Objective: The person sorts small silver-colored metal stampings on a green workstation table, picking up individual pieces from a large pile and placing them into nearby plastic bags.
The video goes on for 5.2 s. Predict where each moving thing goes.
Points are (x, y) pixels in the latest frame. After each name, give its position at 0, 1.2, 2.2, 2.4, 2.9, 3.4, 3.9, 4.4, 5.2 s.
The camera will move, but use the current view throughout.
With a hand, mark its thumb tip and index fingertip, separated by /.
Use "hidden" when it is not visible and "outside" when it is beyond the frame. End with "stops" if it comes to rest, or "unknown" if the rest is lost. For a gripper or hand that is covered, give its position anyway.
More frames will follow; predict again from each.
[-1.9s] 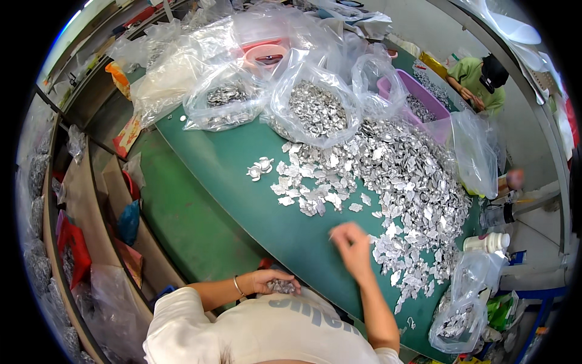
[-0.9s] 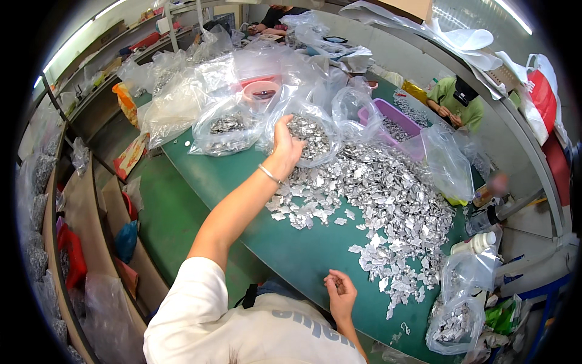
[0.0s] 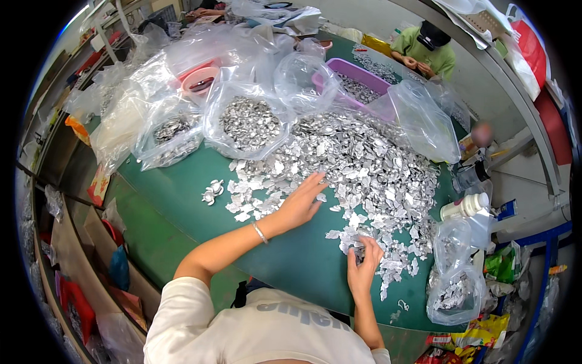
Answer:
small cluster of rounded silver stampings: (213, 191) (213, 191) (213, 191) (213, 191) (213, 191) (218, 189) (210, 194) (209, 195) (157, 130)
left hand: (319, 202)/(327, 186) (331, 251)/(345, 236) (327, 258)/(340, 246) (330, 259)/(339, 246) (301, 256)/(309, 249) (226, 193)/(221, 180) (218, 196)/(210, 185) (215, 192)/(209, 187) (147, 122)/(153, 116)
right hand: (352, 252)/(361, 239) (349, 247)/(363, 235) (366, 253)/(372, 250) (359, 262)/(363, 256) (359, 262)/(359, 259) (339, 263)/(339, 260) (333, 263)/(332, 261) (332, 262)/(330, 260) (338, 264)/(337, 261)

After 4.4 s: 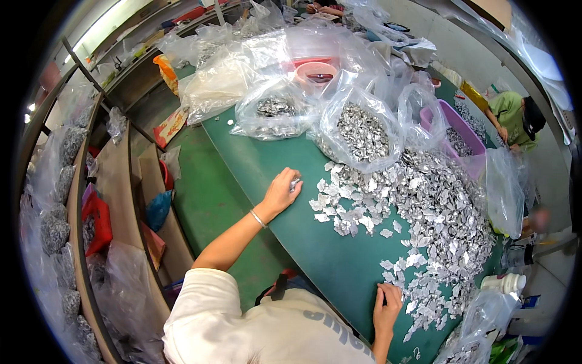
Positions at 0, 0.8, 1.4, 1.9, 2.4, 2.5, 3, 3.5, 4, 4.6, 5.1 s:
small cluster of rounded silver stampings: (295, 183) (264, 102) hidden hidden hidden hidden hidden hidden hidden hidden hidden
left hand: (301, 183)/(297, 176) (256, 90)/(263, 87) (386, 200)/(397, 190) (442, 263)/(458, 252) (426, 272)/(442, 268) (421, 273)/(438, 270) (436, 275)/(448, 264) (407, 281)/(422, 270) (365, 263)/(374, 262) (370, 261)/(382, 251) (357, 290)/(378, 280)
right hand: (380, 290)/(380, 287) (385, 294)/(386, 291) (439, 295)/(453, 289) (459, 259)/(471, 256) (444, 273)/(449, 267) (443, 274)/(445, 269) (457, 274)/(451, 274) (429, 278)/(421, 276) (382, 282)/(377, 277) (417, 255)/(421, 255) (428, 285)/(426, 288)

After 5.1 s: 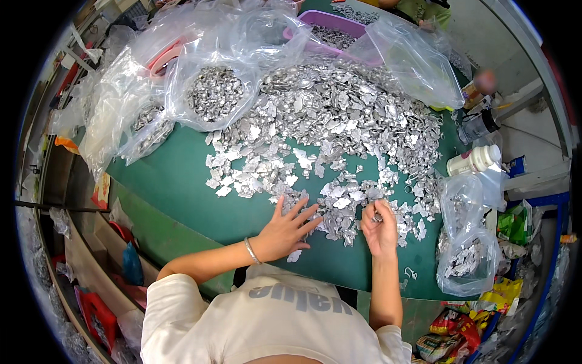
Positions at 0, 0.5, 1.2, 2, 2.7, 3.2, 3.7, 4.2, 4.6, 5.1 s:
bunch of silver metal rings: (377, 217) (390, 225) (416, 195) (421, 201) hidden hidden hidden (389, 163) (403, 173) (397, 212)
left hand: (305, 240)/(319, 221) (254, 208)/(271, 197) (356, 207)/(375, 195) (297, 222)/(317, 207) (310, 220)/(324, 206) (332, 174)/(344, 154) (320, 188)/(339, 176) (313, 206)/(334, 194) stops
right hand: (378, 201)/(376, 206) (388, 215)/(380, 215) (410, 189)/(412, 190) (432, 189)/(427, 198) (363, 180)/(367, 172) (368, 156)/(372, 147) (372, 138)/(379, 139) (383, 146)/(378, 149) (412, 159)/(404, 165) (407, 188)/(399, 186)

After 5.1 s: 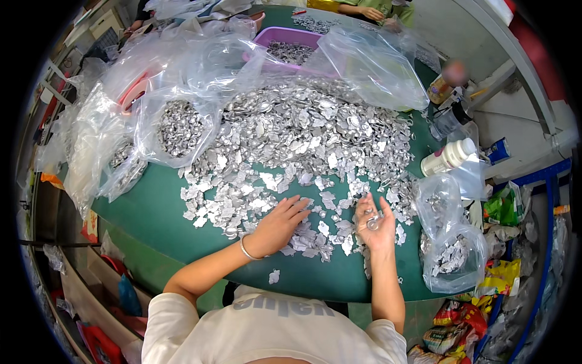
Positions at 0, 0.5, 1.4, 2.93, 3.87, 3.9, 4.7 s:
bunch of silver metal rings: (374, 221) (405, 187) (421, 199) (413, 201) (446, 185) (446, 184) hidden
right hand: (381, 196)/(372, 195) (397, 182)/(400, 181) (432, 198)/(427, 182) (413, 202)/(414, 191) (440, 192)/(442, 182) (440, 192)/(443, 182) (370, 119)/(379, 113)

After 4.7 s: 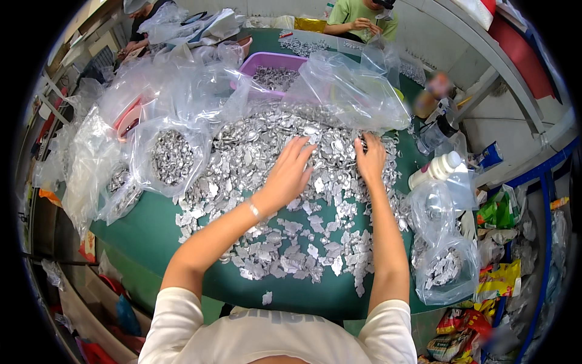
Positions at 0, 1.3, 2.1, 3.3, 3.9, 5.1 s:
clump of flat silver stampings: (338, 153) (331, 155) (325, 174) (298, 220) (304, 253) hidden
left hand: (310, 168)/(315, 146) (324, 171)/(333, 141) (317, 187)/(326, 158) (289, 228)/(294, 217) (289, 240)/(297, 225) (263, 253)/(267, 240)
right hand: (356, 141)/(364, 133) (324, 161)/(338, 144) (322, 175)/(334, 162) (293, 222)/(299, 206) (331, 252)/(333, 242) (309, 257)/(322, 253)

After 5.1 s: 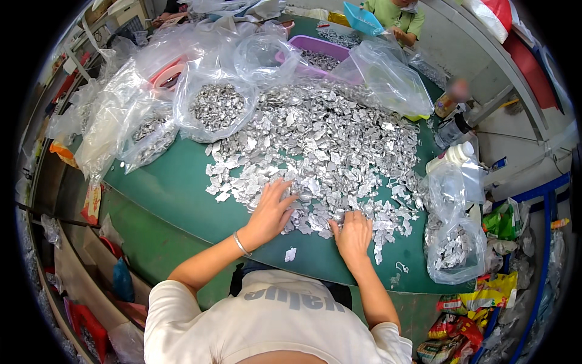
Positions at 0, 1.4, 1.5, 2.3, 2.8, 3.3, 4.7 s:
handful of rounded silver stampings: hidden (329, 201) (323, 215) (306, 247) (297, 247) (290, 246) (290, 224)
left hand: (291, 212)/(297, 198) (323, 191)/(332, 194) (322, 200)/(331, 204) (310, 235)/(326, 231) (297, 222)/(318, 230) (289, 226)/(315, 221) (290, 209)/(302, 207)
right hand: (331, 223)/(345, 219) (362, 214)/(369, 204) (364, 212)/(369, 205) (318, 210)/(317, 195) (308, 205)/(312, 194) (324, 198)/(328, 185) (316, 151)/(329, 129)

